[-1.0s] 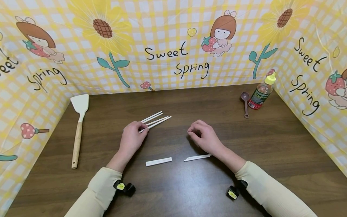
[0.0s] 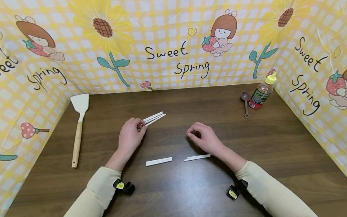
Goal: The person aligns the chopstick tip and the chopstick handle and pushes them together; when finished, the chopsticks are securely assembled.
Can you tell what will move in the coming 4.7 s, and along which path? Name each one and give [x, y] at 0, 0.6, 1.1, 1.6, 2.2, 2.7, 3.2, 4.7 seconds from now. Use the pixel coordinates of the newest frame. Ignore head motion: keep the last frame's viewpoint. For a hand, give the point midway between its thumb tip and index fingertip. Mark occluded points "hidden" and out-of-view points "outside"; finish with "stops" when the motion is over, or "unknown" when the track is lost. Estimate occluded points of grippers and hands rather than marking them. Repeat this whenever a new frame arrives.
white chopstick handle: [159, 160] [159, 160] [159, 160] [159, 160] [159, 159] [160, 154] [159, 150] [157, 140]
white chopstick tip: [199, 156] [199, 156] [199, 156] [199, 156] [198, 154] [196, 151] [196, 148] [194, 138]
left hand: [142, 127] [158, 142] [160, 150] [159, 155] [159, 154] [159, 151] [159, 150] [159, 139]
right hand: [181, 135] [180, 143] [182, 150] [184, 155] [184, 153] [184, 151] [183, 149] [182, 138]

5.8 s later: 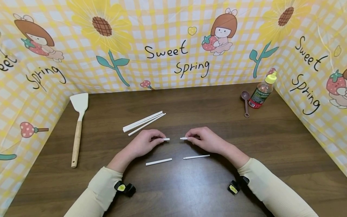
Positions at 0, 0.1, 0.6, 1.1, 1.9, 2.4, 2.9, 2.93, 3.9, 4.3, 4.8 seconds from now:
white chopstick handle: [157, 140] [157, 140] [158, 141] [159, 141] [161, 142] [163, 142] stops

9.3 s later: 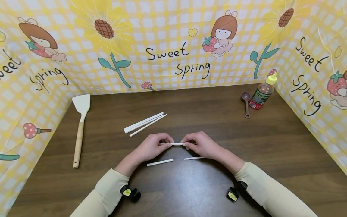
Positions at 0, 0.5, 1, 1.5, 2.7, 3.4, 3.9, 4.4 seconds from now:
white chopstick handle: [166, 143] [167, 144] [166, 142] [162, 135] [142, 131] stops
white chopstick tip: [189, 143] [189, 144] [189, 142] [182, 131] [161, 121] [158, 119] stops
left hand: [167, 144] [166, 144] [165, 142] [157, 135] [142, 129] [140, 128] [154, 134] [161, 144]
right hand: [177, 145] [176, 145] [177, 140] [181, 133] [180, 134] [180, 136] [179, 140] [181, 147]

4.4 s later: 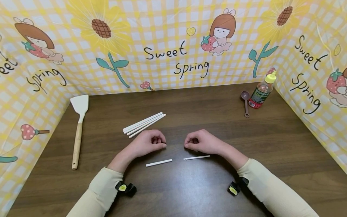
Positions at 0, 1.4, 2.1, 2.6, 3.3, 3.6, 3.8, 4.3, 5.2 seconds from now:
white chopstick handle: [159, 163] [161, 154] [161, 143] [159, 141] [159, 142] [161, 143] [162, 143] [163, 144] [165, 144]
white chopstick tip: [197, 157] [194, 151] [193, 140] [191, 140] [191, 142] stops
left hand: [160, 144] [163, 155] [163, 143] [163, 141] [162, 142] [163, 143] [164, 144] [166, 145] [167, 145]

